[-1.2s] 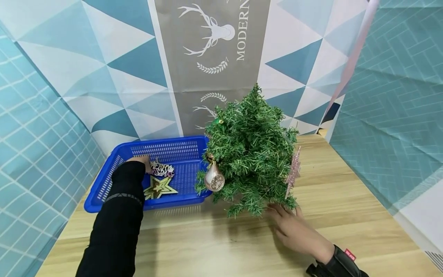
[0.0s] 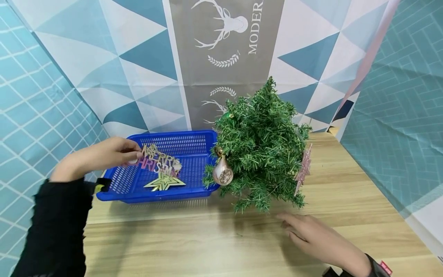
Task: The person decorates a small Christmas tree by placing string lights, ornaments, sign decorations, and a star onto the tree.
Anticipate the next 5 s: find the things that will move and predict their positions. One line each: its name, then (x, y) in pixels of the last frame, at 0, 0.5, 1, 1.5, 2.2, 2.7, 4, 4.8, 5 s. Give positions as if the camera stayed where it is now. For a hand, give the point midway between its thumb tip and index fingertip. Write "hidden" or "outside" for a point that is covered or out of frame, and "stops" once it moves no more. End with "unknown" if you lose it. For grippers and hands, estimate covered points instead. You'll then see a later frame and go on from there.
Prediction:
Merry Christmas glitter sign: (159, 161) (230, 205) (261, 178) (260, 173) (254, 175) stops
left hand: (136, 158) (197, 196) (230, 179) (231, 169) (220, 172) (223, 169) (151, 151) (156, 182) (155, 181)
right hand: (277, 224) (257, 220) (286, 180) (286, 173) (277, 174) (277, 174) (283, 222) (287, 234) (287, 235)

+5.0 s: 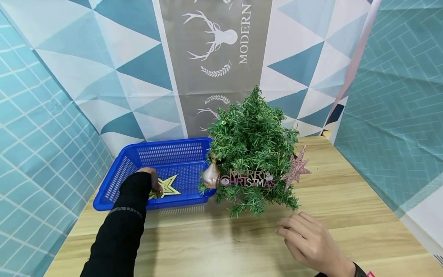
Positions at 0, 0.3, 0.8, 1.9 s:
gold star tree topper: (165, 186) (161, 179) (157, 152) hidden
left hand: (152, 188) (147, 181) (146, 149) unknown
right hand: (279, 235) (277, 235) (265, 220) unknown

